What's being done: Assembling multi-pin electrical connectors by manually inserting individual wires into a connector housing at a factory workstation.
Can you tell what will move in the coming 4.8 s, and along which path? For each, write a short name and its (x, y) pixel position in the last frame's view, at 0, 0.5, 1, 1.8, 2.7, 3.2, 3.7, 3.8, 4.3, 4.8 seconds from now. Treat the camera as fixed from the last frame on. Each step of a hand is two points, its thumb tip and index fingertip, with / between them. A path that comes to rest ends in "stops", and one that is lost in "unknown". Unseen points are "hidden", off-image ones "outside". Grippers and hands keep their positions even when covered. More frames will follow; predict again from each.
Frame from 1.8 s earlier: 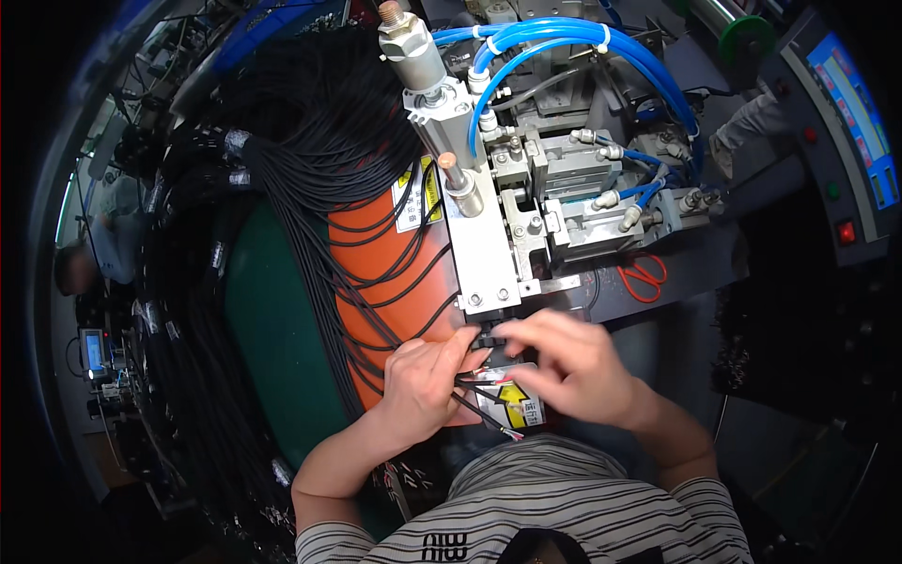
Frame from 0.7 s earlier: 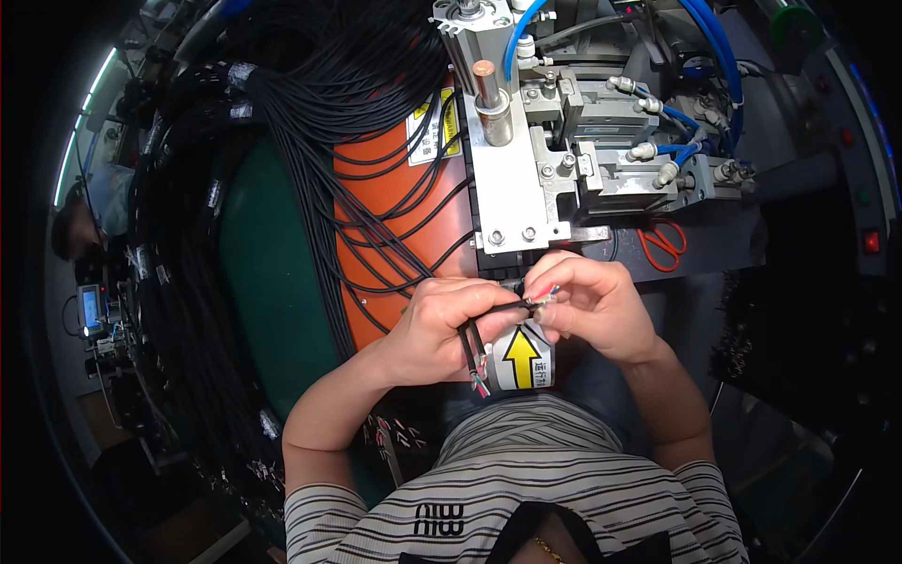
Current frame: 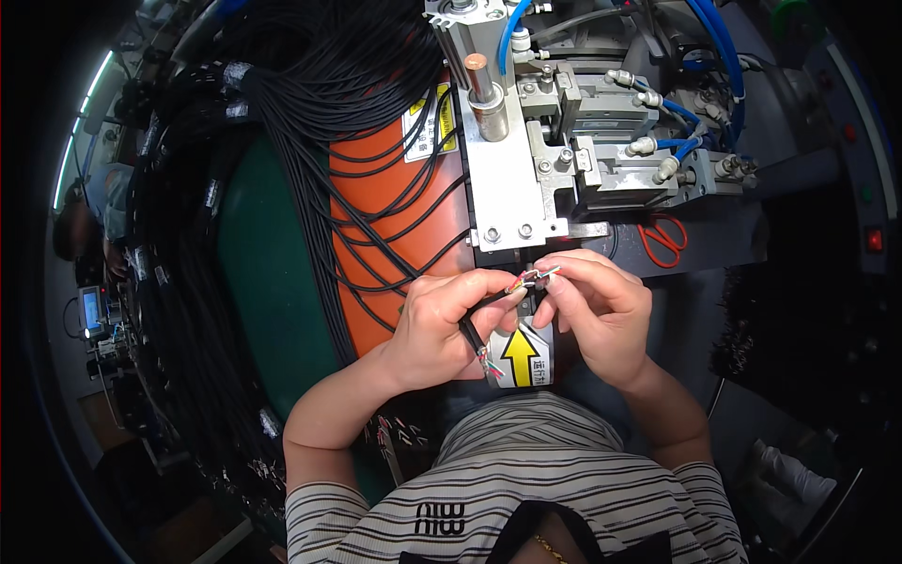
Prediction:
small bunch of black cables: (469, 319) (469, 290) (466, 287) (471, 286) (501, 333) (503, 338) (516, 345) (518, 344) (528, 342) (459, 344)
left hand: (509, 296)/(517, 287) (503, 287)/(516, 292) (499, 281)/(517, 293) (501, 283)/(518, 291) (524, 312)/(514, 304) (526, 322)/(520, 304) (506, 320)/(537, 279) (507, 320)/(539, 279) (510, 316)/(541, 270) (459, 309)/(479, 273)
right hand: (553, 285)/(538, 263) (551, 276)/(536, 264) (546, 278)/(537, 263) (548, 279)/(537, 262) (539, 291)/(541, 284) (546, 289)/(551, 283) (554, 278)/(556, 274) stops

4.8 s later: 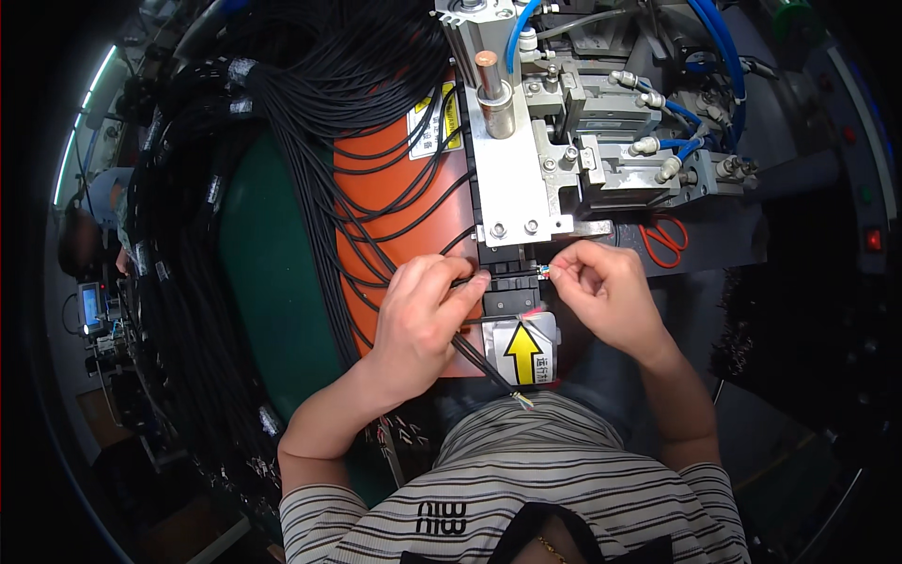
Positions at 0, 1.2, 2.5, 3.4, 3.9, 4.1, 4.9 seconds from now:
small bunch of black cables: (462, 341) (510, 340) (510, 338) (532, 338) (466, 323) (464, 313) (492, 328)
left hand: (462, 306)/(483, 271) (526, 303)/(525, 300) (517, 306)/(525, 289) (515, 315)/(547, 267) (463, 295)/(484, 262) (469, 282)/(479, 249) (527, 305)/(524, 292)
right hand: (557, 276)/(559, 269) (570, 278)/(546, 264) (557, 288)/(564, 287) (559, 273)/(558, 267) (563, 280)/(561, 266) (550, 323)/(539, 300) (560, 278)/(550, 269)

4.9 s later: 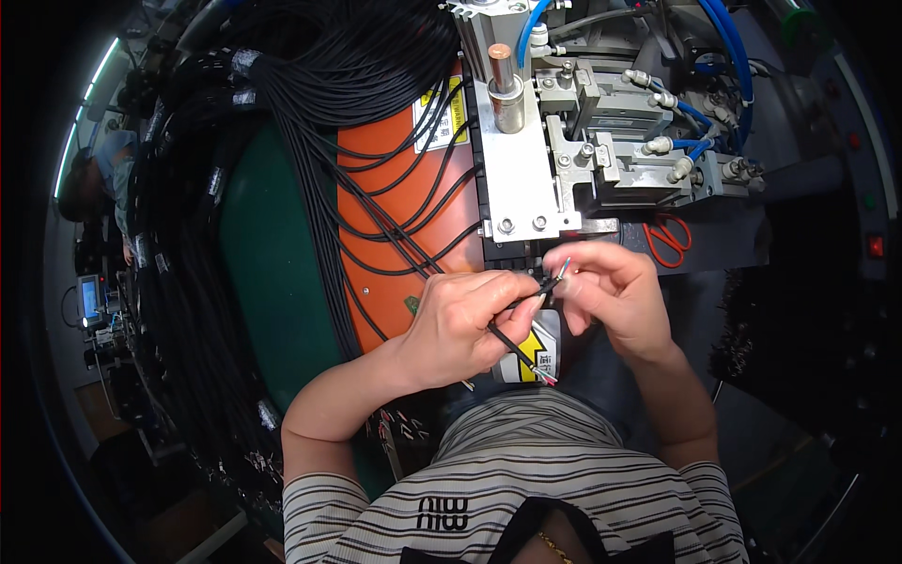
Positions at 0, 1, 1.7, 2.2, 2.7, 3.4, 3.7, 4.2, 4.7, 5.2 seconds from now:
small bunch of black cables: (496, 324) (506, 333) (511, 345) (528, 337) (462, 306) (540, 290) (542, 281) (531, 281) (529, 281) (538, 285)
left hand: (532, 302)/(529, 288) (531, 307)/(527, 305) (511, 318)/(542, 271) (520, 308)/(541, 269) (467, 279)/(471, 254) (528, 301)/(534, 282) (524, 293)/(539, 273) (531, 300)/(532, 289) (529, 293)/(531, 285) (530, 301)/(532, 297)
right hand: (566, 275)/(556, 266) (563, 283)/(548, 276) (561, 277)/(564, 273) (562, 269)/(566, 263) (559, 303)/(553, 287) (568, 278)/(555, 276) (551, 283)/(549, 270) (557, 289)/(550, 251) (571, 272)/(542, 263) (558, 280)/(550, 274)

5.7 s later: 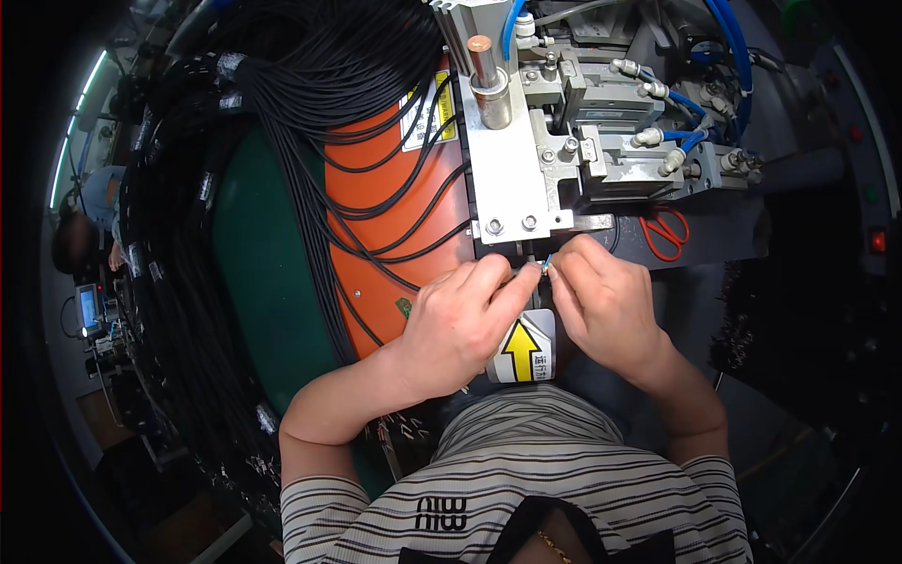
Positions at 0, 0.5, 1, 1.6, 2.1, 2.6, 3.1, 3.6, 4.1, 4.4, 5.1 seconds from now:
small bunch of black cables: (517, 271) (532, 263) (485, 266) hidden hidden hidden hidden hidden hidden hidden hidden
large bunch of black cables: (313, 235) (313, 235) (313, 235) (295, 248) (344, 304) (397, 271) (407, 266) (413, 262) (419, 264) stops
left hand: (503, 304)/(529, 268) (511, 314)/(543, 267) (456, 298)/(473, 274) (291, 246)/(266, 200) (323, 250)/(325, 218) (500, 320)/(511, 279) (517, 313)/(518, 277) (520, 318)/(523, 286) (530, 306)/(519, 295) (531, 310)/(517, 299) (525, 321)/(521, 305)
right hand: (554, 276)/(560, 271) (560, 270)/(562, 260) (550, 269)/(555, 267) (411, 394)/(404, 371) (365, 374)/(354, 354) (617, 273)/(549, 291) (555, 274)/(548, 261) (557, 273)/(543, 267) (550, 273)/(539, 260) (556, 289)/(541, 263) (554, 288)/(550, 279)

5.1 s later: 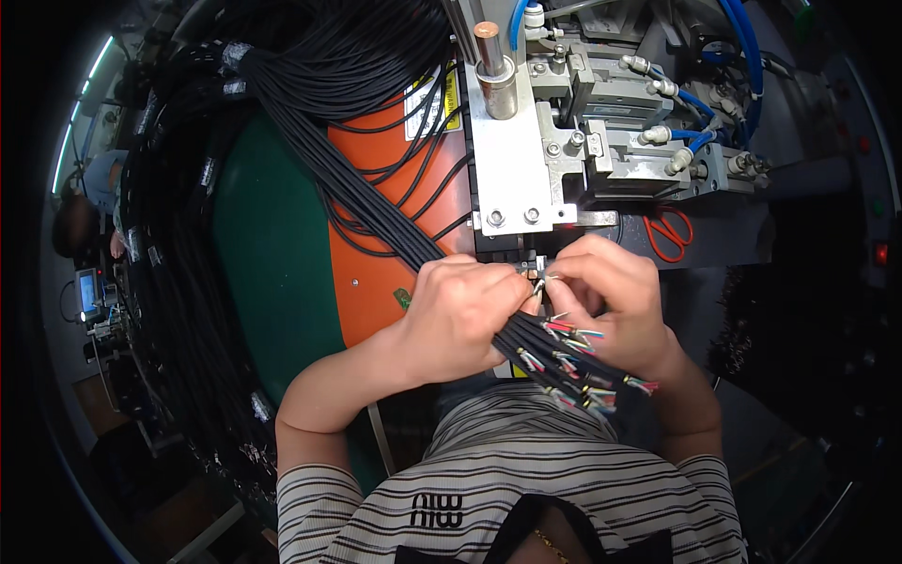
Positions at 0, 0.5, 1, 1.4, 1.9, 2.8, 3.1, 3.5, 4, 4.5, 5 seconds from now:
large bunch of black cables: (419, 254) (417, 262) (420, 262) (406, 254) (397, 259) (405, 254) (407, 255) (412, 256) (412, 250) (403, 260) (406, 266)
left hand: (524, 316)/(520, 300) (510, 300)/(533, 260) (514, 307)/(547, 262) (492, 304)/(522, 267) (502, 300)/(508, 272) (531, 295)/(524, 274) (529, 300)/(520, 285) (531, 306)/(522, 299) (516, 333)/(515, 313) (520, 315)/(523, 280) (509, 317)/(537, 264)
right hand: (555, 283)/(551, 275) (559, 274)/(563, 274) (563, 268)/(562, 262) (555, 263)/(559, 254) (548, 301)/(537, 265) (533, 287)/(544, 238) (563, 270)/(540, 258) (560, 274)/(549, 266) (562, 288)/(550, 283) (560, 269)/(568, 272) (557, 269)/(562, 267)

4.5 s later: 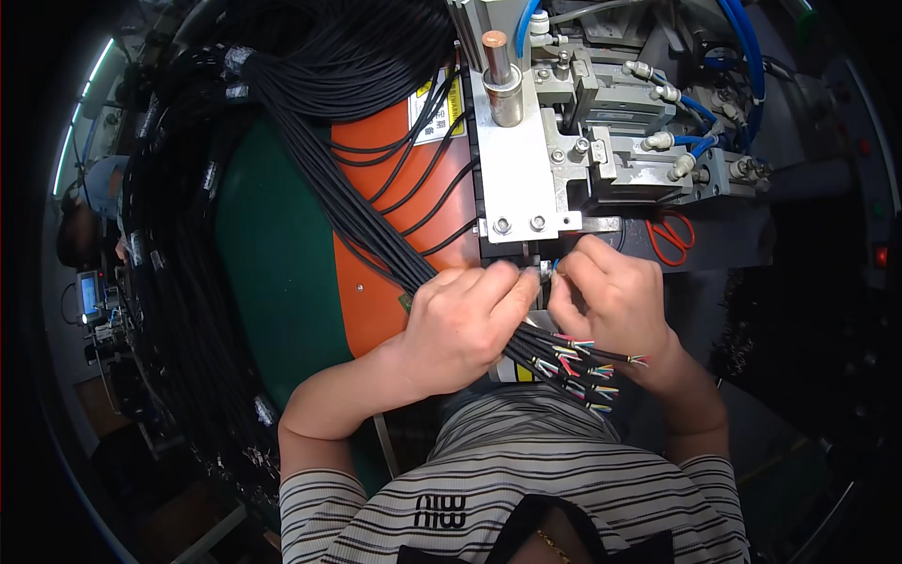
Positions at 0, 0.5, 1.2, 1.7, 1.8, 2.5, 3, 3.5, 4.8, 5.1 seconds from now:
large bunch of black cables: (407, 266) (410, 272) (382, 259) (386, 274) (389, 274) (406, 265) stops
left hand: (523, 320)/(526, 286) (512, 322)/(539, 270) (461, 304)/(488, 269) (517, 312)/(506, 296) (518, 313)/(505, 299) (527, 323)/(534, 282) (524, 313)/(525, 281) (510, 321)/(523, 283) (536, 303)/(522, 293) (532, 309)/(526, 281)
right hand: (563, 275)/(571, 277) (559, 274)/(565, 272) (564, 268)/(563, 262) (567, 284)/(540, 265) (572, 270)/(539, 264) (550, 296)/(539, 281) (556, 285)/(550, 262) (559, 279)/(552, 262) (552, 285)/(550, 274) (556, 279)/(561, 279)

